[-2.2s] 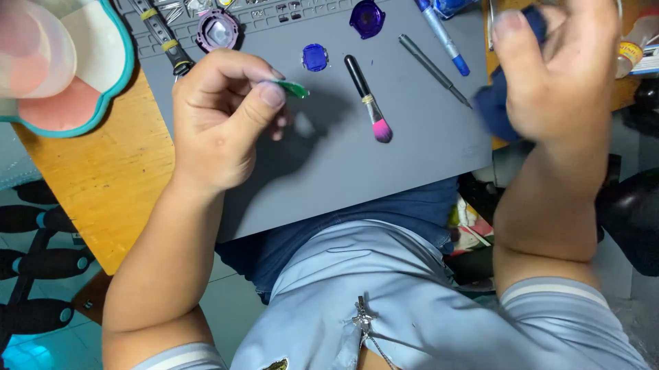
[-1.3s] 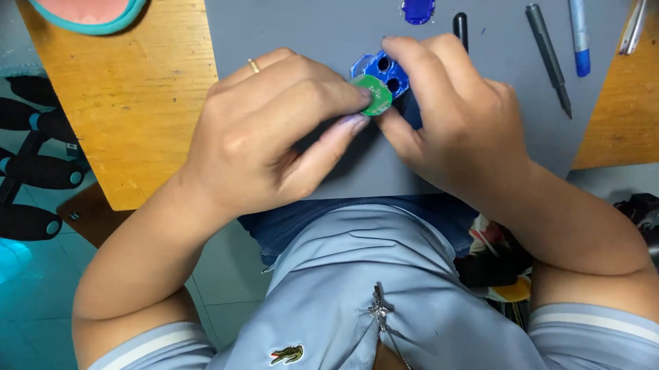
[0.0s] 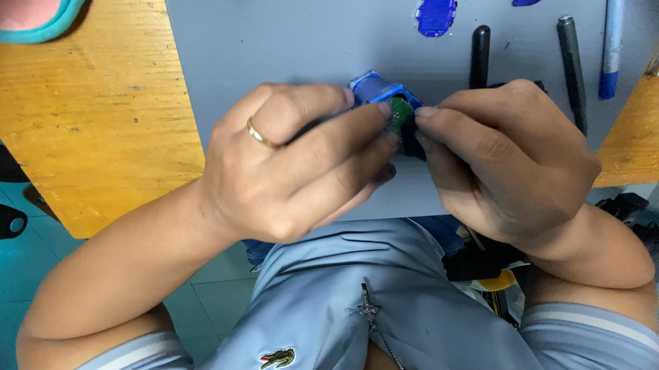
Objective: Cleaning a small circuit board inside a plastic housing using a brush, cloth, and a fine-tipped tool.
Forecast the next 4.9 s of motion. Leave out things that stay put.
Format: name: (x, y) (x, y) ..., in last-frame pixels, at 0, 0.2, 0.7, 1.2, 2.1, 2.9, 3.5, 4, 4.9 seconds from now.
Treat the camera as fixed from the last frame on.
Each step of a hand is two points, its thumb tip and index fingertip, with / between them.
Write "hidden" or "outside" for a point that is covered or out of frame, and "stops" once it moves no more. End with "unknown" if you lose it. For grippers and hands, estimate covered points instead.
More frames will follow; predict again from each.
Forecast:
round green circuit board: (398, 115) (399, 116) (400, 101) (402, 95) (400, 106) (399, 102) (407, 104) (406, 104) (397, 116)
blue hexagonal holder stand: (379, 96) (383, 92) (386, 79) (387, 75) (386, 79) (384, 81) (393, 83) (390, 84) (382, 86)
navy blue cloth: (414, 142) (530, 100) (525, 59) (522, 47) (480, 60) (509, 53) (517, 57) (511, 54) (461, 78)
left hand: (386, 165)/(389, 134) (384, 175)/(390, 138) (372, 153)/(392, 124) (364, 142)/(391, 120) (368, 148)/(390, 126) (363, 147)/(387, 126) (377, 155)/(395, 131) (377, 158)/(389, 135) (371, 159)/(389, 136)
right hand: (428, 116)/(420, 116) (425, 136)/(424, 114) (428, 122)/(418, 106) (454, 108)/(411, 109) (432, 97)/(415, 98) (431, 112)/(403, 116) (437, 119)/(410, 122) (455, 105)/(407, 123) (460, 111)/(402, 113)

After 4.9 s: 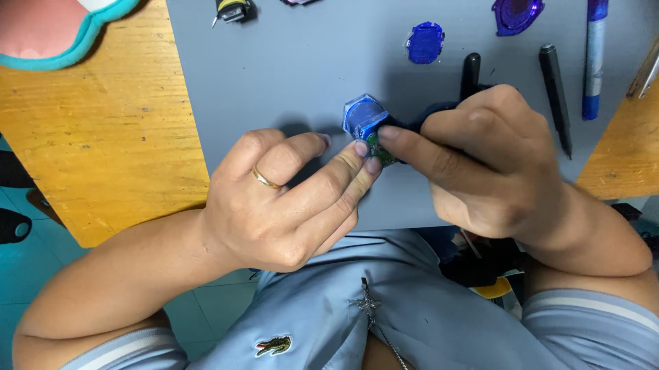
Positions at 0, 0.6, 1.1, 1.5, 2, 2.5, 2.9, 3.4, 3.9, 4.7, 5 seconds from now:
round green circuit board: (379, 148) (385, 138) (376, 142) (367, 148) (376, 142) (358, 149) (375, 140) (397, 128) (390, 152) (386, 144) (364, 151)
blue hexagonal holder stand: (367, 119) (373, 120) (368, 119) (358, 150) (365, 108) (358, 109) (356, 106) (362, 106) (377, 119) (373, 116) (361, 109)
navy blue cloth: (438, 113) (483, 106) (432, 121) (427, 123) (430, 126) (418, 134) (413, 141) (424, 143) (444, 161) (441, 125) (417, 137)
left hand: (355, 187)/(373, 164) (351, 181)/(370, 158) (360, 189)/(372, 162) (368, 155)/(388, 123) (364, 157)/(386, 122) (359, 162)/(386, 121) (359, 160)/(385, 118) (360, 163)/(387, 117) (371, 165)/(393, 136) (375, 169)/(376, 121) (370, 159)/(380, 118)
right hand: (438, 142)/(385, 142) (435, 145)/(386, 153) (434, 136)/(387, 142) (424, 142)/(381, 152) (395, 162)/(383, 157) (403, 152)/(376, 146) (375, 166)/(360, 149) (409, 153)/(381, 148) (438, 178)/(414, 169) (433, 139)/(414, 131) (400, 159)/(381, 141)

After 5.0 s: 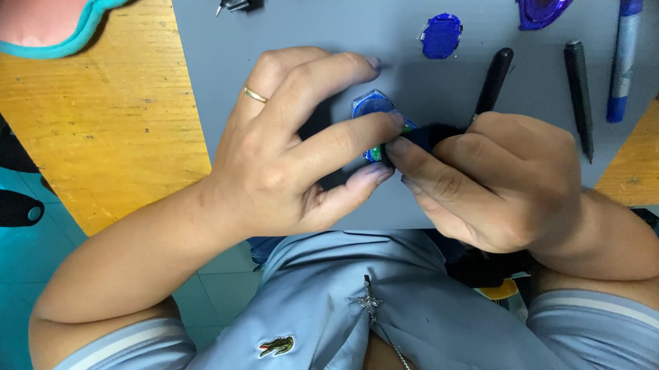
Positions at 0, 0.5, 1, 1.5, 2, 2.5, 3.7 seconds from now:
round green circuit board: (377, 153) (403, 130) (388, 144) (382, 138) (389, 141) stops
blue hexagonal holder stand: (376, 108) (375, 106) (383, 123) (382, 120) (386, 125) (387, 126) (382, 126)
navy blue cloth: (432, 137) (420, 144) (537, 159) (599, 128) (593, 118) stops
dark gray precision screwdriver: (580, 99) (580, 99) (580, 99) (580, 99) (625, 127) outside hidden
left hand: (383, 162)/(395, 118) (377, 165)/(392, 121) (396, 160)/(396, 126) (407, 169)/(409, 126) (412, 183)/(416, 140) (411, 180)/(414, 137) (350, 238)/(354, 179)
right hand: (414, 160)/(395, 141) (399, 158)/(380, 143) (504, 214)/(489, 172) (654, 85)/outside unknown

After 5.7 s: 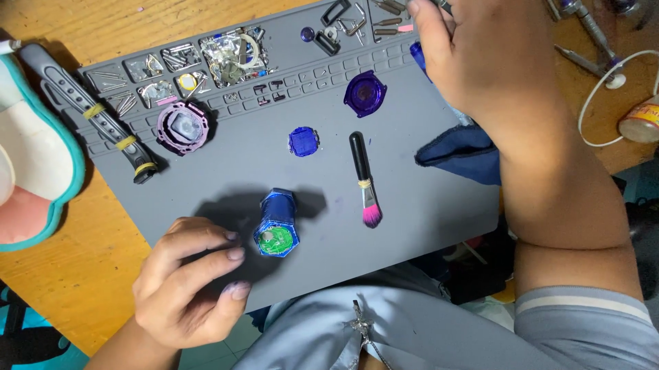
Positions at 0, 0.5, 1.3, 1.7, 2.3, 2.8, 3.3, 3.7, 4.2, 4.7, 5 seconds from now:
dark gray precision screwdriver: hidden (427, 12) (386, 155) (347, 294) (300, 315) (289, 283) (292, 286) (294, 278) (299, 287) (298, 296) (331, 294)
fine-tipped metal bit: hidden hidden hidden hidden (210, 344) (252, 308) (244, 329) (264, 304) (270, 315) (273, 320) (236, 298)
left hand: (240, 283)/(234, 255) (246, 283)/(239, 253) (213, 304)/(205, 280) (149, 352)/(141, 330) (180, 355)/(192, 341) (215, 340)/(221, 327) (220, 335)/(229, 318) (224, 342)/(238, 318) (223, 359)/(246, 331) (224, 356)/(253, 326) (211, 317)/(215, 298)

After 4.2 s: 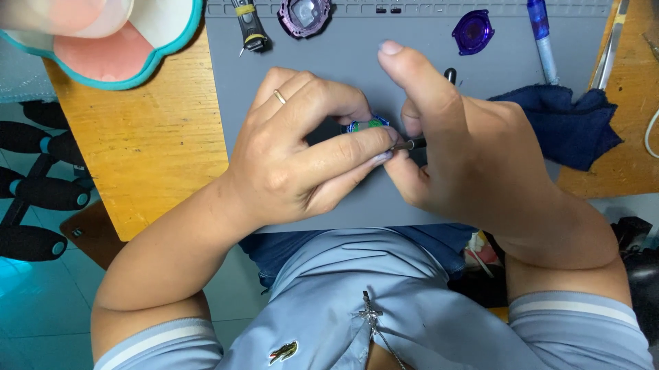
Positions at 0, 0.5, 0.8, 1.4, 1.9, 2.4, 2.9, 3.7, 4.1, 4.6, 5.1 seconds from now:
round green circuit board: (367, 126) (367, 126) (367, 126) (371, 130) (363, 119) (369, 108) stops
blue hexagonal holder stand: (367, 122) (367, 122) (367, 122) (375, 132) (363, 109) (358, 97) stops
dark gray precision screwdriver: (418, 143) (416, 150) (467, 138) (536, 56) (493, 111) (466, 154) (439, 147) (449, 156) (449, 158) (446, 162) (446, 164)
fine-tipped metal bit: (401, 145) (401, 152) (375, 118) (454, 37) (401, 82) (385, 110) (378, 105) stops
left hand: (377, 144)/(391, 137) (376, 145)/(391, 143) (362, 115)/(369, 100) (371, 138)/(378, 91) (373, 106)/(353, 82) (381, 133)/(366, 102) (377, 131)/(367, 107) (372, 123)/(370, 108) (363, 113)/(368, 106) (354, 115)/(368, 106) (356, 113)/(369, 107)
right hand: (407, 134)/(395, 61) (409, 144)/(397, 69) (444, 148)/(441, 101) (560, 77)/(543, 49) (472, 116)/(467, 106) (435, 167)/(428, 140) (424, 161)/(403, 144) (435, 160)/(410, 137) (431, 159)/(411, 136) (421, 149)/(406, 134) (421, 151)/(408, 133)

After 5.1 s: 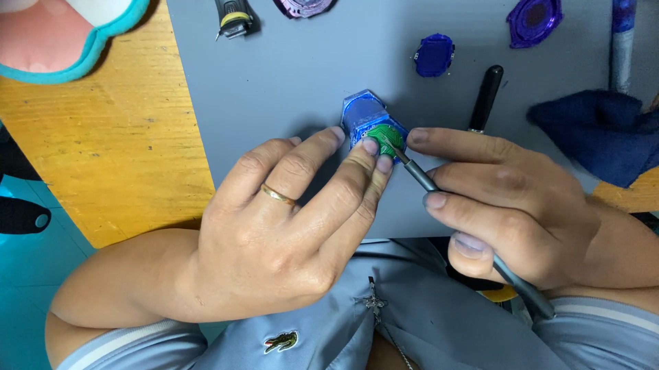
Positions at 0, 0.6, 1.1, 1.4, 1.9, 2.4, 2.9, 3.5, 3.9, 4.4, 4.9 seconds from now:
dark gray precision screwdriver: (489, 252) (495, 263) (492, 258) (488, 260) (489, 262) (503, 263) (496, 250) (491, 250) (498, 253) (486, 248) (528, 235)
fine-tipped metal bit: (398, 153) (404, 161) (404, 158) (401, 158) (400, 153) (404, 163) (399, 159) (395, 156) (399, 159) (400, 144) (424, 146)
left hand: (371, 178)/(387, 161) (373, 193)/(392, 163) (375, 193)/(394, 163) (371, 192)/(392, 163) (375, 195)/(394, 165) (372, 192)/(390, 164) (377, 192)/(388, 162) (378, 198)/(393, 161) (376, 193)/(388, 163) (371, 195)/(391, 163) (396, 211)/(406, 166)
right hand: (453, 222)/(438, 196) (451, 234)/(440, 205) (448, 236)/(441, 203) (454, 243)/(442, 202) (450, 239)/(438, 201) (452, 238)/(440, 207) (461, 244)/(438, 204) (453, 239)/(435, 200) (459, 226)/(443, 201) (448, 220)/(436, 191) (491, 231)/(472, 199)

